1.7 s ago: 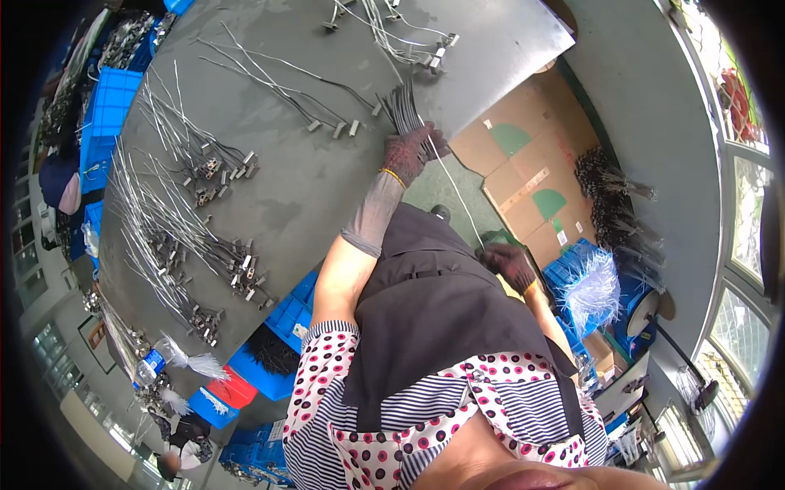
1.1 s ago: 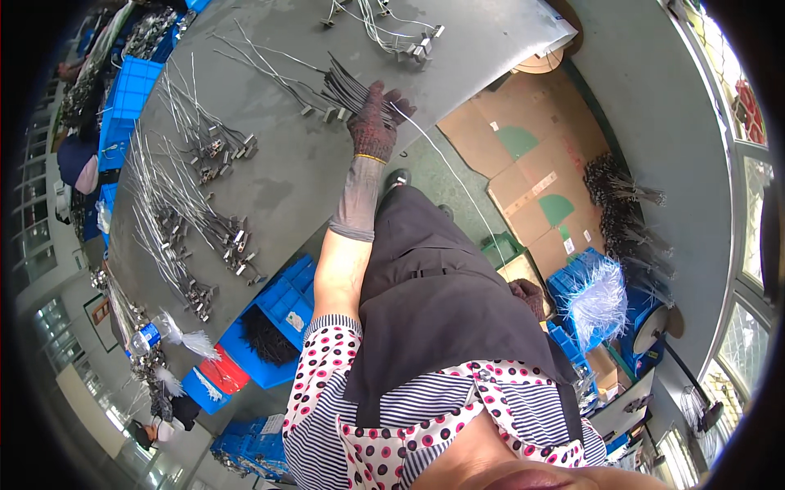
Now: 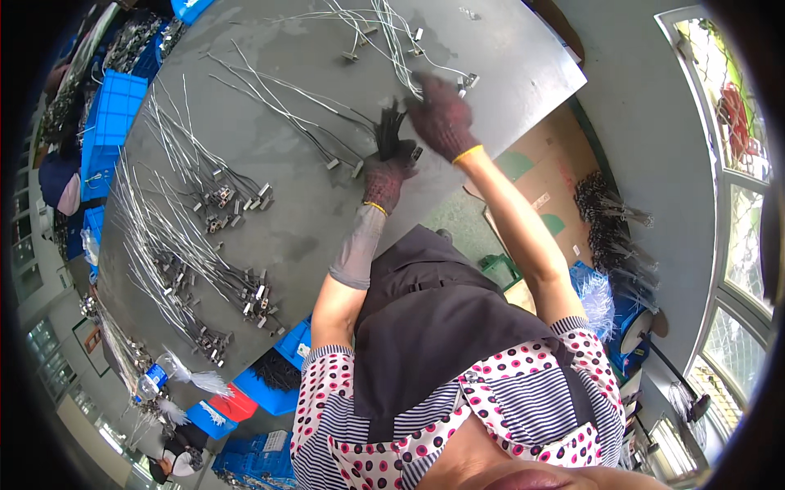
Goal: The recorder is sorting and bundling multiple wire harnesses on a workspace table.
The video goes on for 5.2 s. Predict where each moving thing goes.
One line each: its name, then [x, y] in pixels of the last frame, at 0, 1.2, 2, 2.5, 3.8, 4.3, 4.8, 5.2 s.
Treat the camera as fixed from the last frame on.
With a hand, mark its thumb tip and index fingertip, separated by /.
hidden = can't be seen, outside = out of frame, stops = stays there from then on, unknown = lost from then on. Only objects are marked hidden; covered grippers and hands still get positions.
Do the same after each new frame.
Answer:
bundle of black sleeves: [389, 132] [384, 125] [410, 139] [382, 117] [417, 115] [386, 111] [458, 170] [327, 136]
white wire with connector: hidden [434, 149] [437, 157] [389, 118] [329, 98] hidden hidden hidden
white wire with connector: hidden [433, 50] [433, 50] [433, 50] [479, 201] [479, 199] [466, 181] [430, 190]
left hand: [410, 146]/[409, 149] [410, 123]/[418, 125] [438, 150]/[447, 147] [408, 123]/[412, 121] [445, 128]/[451, 129] [420, 112]/[428, 118] [476, 185]/[481, 188] [370, 133]/[377, 139]
right hand: [410, 100]/[420, 77] [493, 238]/[491, 229] [486, 227]/[479, 218] [483, 165]/[469, 171] [508, 270]/[504, 263] [520, 295]/[518, 287] [492, 237]/[486, 236] [487, 240]/[479, 235]

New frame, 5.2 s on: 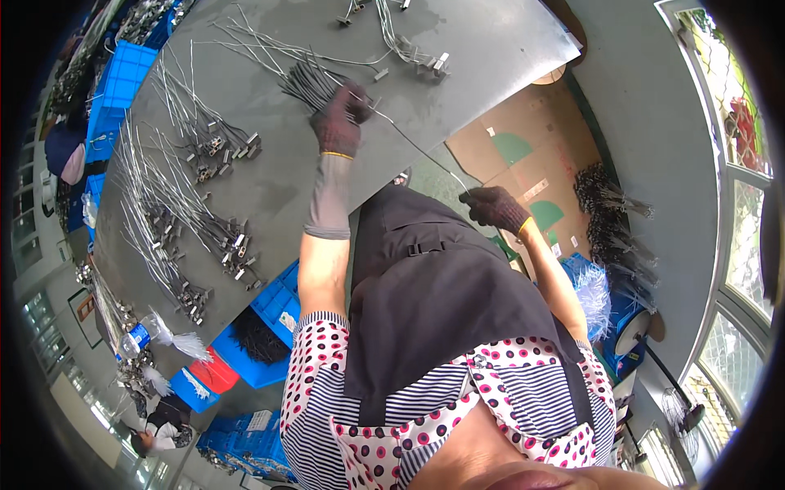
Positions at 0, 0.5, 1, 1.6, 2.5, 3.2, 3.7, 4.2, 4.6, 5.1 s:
bundle of black sleeves: [313, 88] [259, 70] [258, 83] [345, 91] [308, 67] [356, 86] [338, 86] [344, 89] [356, 94] [300, 99]
white wire with connector: [410, 142] [388, 130] [320, 58] hidden hidden hidden hidden hidden hidden hidden
white wire with connector: hidden hidden hidden [367, 27] [440, 151] [413, 125] [406, 117] [353, 91] [319, 64] hidden
left hand: [354, 87]/[360, 92] [299, 67]/[306, 68] [286, 79]/[289, 89] [373, 99]/[380, 101] [341, 59]/[348, 58] [390, 94]/[400, 93] [367, 92]/[379, 90] [372, 95]/[384, 93] [383, 97]/[383, 104] [320, 99]/[323, 107]
right hand: [470, 199]/[463, 195] [486, 200]/[483, 197] [404, 90]/[398, 77] [425, 44]/[416, 36] [517, 245]/[516, 241] [492, 214]/[486, 211] [470, 197]/[462, 209] [412, 151]/[403, 161] [380, 80]/[383, 91] [401, 11]/outside

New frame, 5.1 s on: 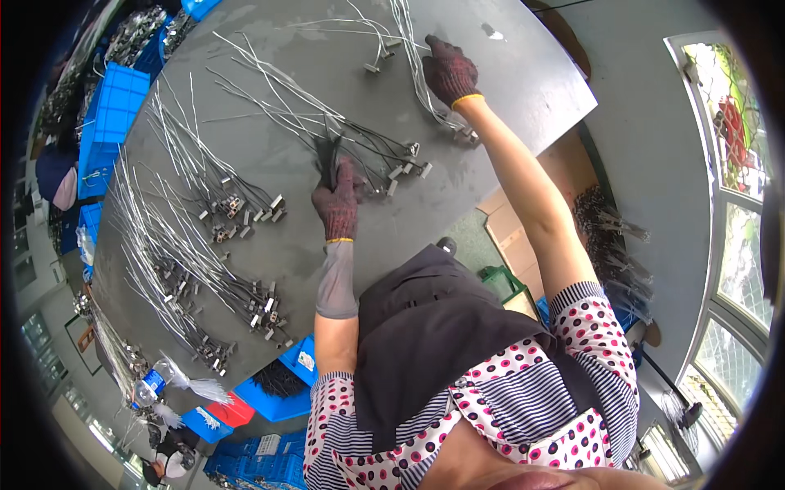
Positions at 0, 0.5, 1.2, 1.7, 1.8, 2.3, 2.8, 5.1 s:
bundle of black sleeves: [328, 160] [339, 134] [312, 122] [306, 134] [307, 138] [415, 156] [391, 152] [371, 85]
white wire with connector: [374, 33] [375, 71] [448, 191] [451, 205] [449, 210] [405, 166] [342, 124] hidden
left hand: [351, 163]/[351, 168] [369, 139]/[372, 132] [342, 114]/[351, 108] [336, 130]/[344, 125] [340, 135]/[350, 131] [444, 181]/[449, 177] [418, 156]/[420, 158] [414, 89]/[409, 94]
right hand: [431, 60]/[430, 41] [451, 117]/[445, 109] [525, 274]/[519, 274] [530, 278]/[523, 279] [527, 278]/[520, 279] [471, 229]/[461, 237] [425, 127]/[414, 146] [429, 144]/[434, 133]

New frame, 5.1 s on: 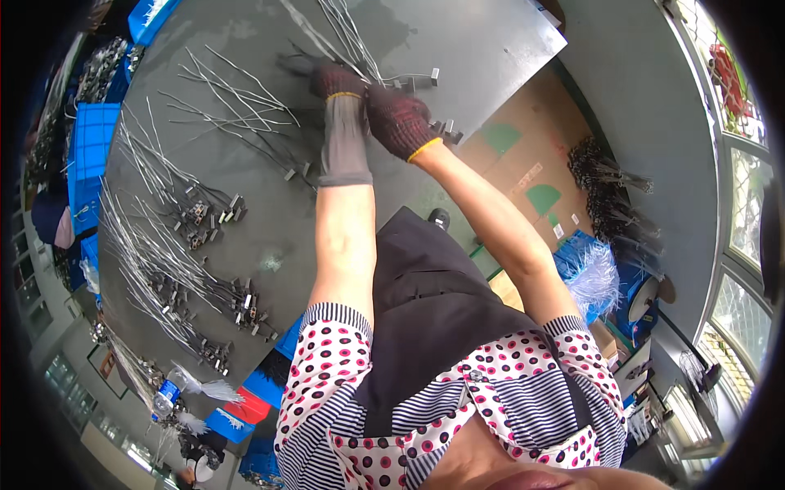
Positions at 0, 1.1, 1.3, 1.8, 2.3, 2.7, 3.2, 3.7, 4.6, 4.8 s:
bundle of black sleeves: [304, 66] [339, 103] [372, 121] [331, 69] [369, 127] [314, 121] [320, 139] [361, 150] [274, 143] [294, 134]
white wire with connector: [331, 49] [332, 99] [376, 107] [405, 120] [451, 207] [448, 204] [439, 208] [359, 158] hidden hidden
white wire with connector: hidden hidden hidden hidden hidden hidden hidden hidden [302, 15] [298, 47]
left hand: [350, 58]/[346, 65] [376, 124]/[379, 135] [408, 137]/[411, 133] [352, 83]/[358, 90] [408, 138]/[415, 135] [347, 118]/[359, 110] [355, 140]/[364, 133] [394, 159]/[400, 157] [306, 140]/[314, 148] [323, 127]/[335, 125]
right hand: [368, 113]/[373, 100] [426, 124]/[426, 118] [435, 151]/[435, 148] [496, 241]/[489, 235] [515, 272]/[511, 275] [526, 273]/[526, 281] [524, 255]/[523, 262] [447, 201]/[443, 209] [382, 42]/[381, 41] [382, 79]/[369, 70]

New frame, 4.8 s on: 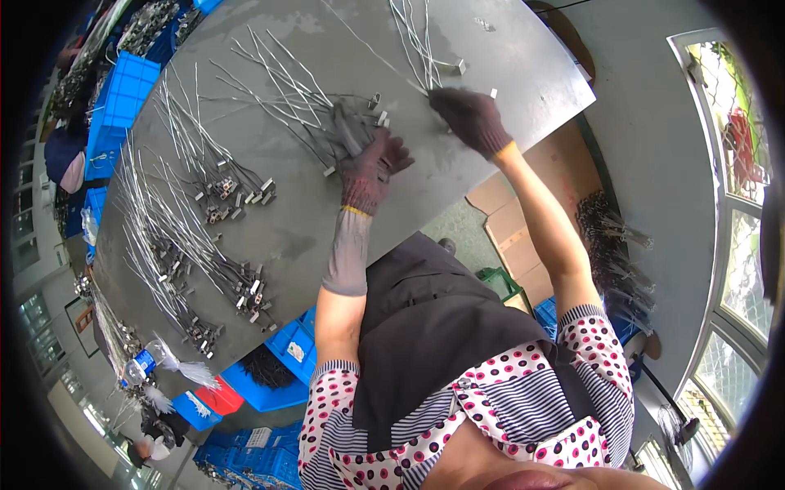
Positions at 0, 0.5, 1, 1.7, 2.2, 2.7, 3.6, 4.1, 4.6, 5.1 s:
bundle of black sleeves: [351, 132] [358, 120] [343, 125] [402, 160] [380, 126] [417, 168] [414, 137] [406, 153] [400, 165] [392, 133]
white wire with connector: [378, 55] [438, 193] [451, 221] [359, 118] hidden hidden hidden hidden hidden hidden
white wire with connector: hidden hidden hidden hidden hidden [422, 80] [477, 232] [478, 240] [398, 130] [343, 111]
left hand: [380, 134]/[389, 134] [387, 119]/[393, 120] [376, 123]/[384, 128] [429, 179]/[432, 165] [395, 145]/[390, 153] [441, 185]/[447, 180] [442, 145]/[450, 147] [433, 164]/[439, 161] [432, 172]/[437, 174] [419, 161]/[410, 155]
right hand: [443, 104]/[434, 94] [501, 279]/[497, 279] [515, 298]/[513, 299] [466, 194]/[469, 184] [434, 126]/[446, 104] [446, 126]/[452, 111] [513, 326]/[517, 335] [516, 304]/[521, 314] [451, 211]/[441, 214] [410, 145]/[414, 131]

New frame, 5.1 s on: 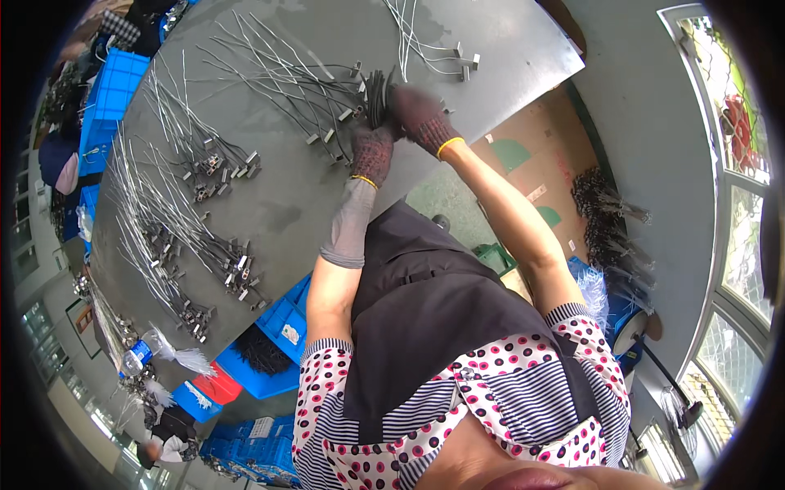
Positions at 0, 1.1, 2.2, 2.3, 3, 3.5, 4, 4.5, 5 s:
bundle of black sleeves: [375, 100] [405, 130] [403, 123] [402, 124] [327, 98] [377, 125] [339, 108] [321, 117] [398, 112]
white wire with connector: hidden [450, 58] [482, 217] [482, 217] [438, 187] [353, 80] hidden hidden hidden
white wire with connector: hidden hidden hidden hidden [453, 34] [453, 34] [453, 34] [441, 28] [438, 58]
left hand: [404, 127]/[394, 122] [436, 142]/[443, 140] [436, 128]/[437, 132] [436, 131]/[437, 135] [360, 93]/[371, 94] [407, 136]/[415, 135] [360, 114]/[355, 123] [351, 123]/[355, 123] [426, 130]/[433, 131]
right hand: [393, 109]/[397, 97] [452, 130]/[453, 113] [516, 305]/[513, 310] [517, 303]/[514, 308] [501, 274]/[501, 280] [452, 164]/[443, 171] [423, 86]/[438, 97] [430, 74]/[431, 75] [459, 131]/[458, 117]

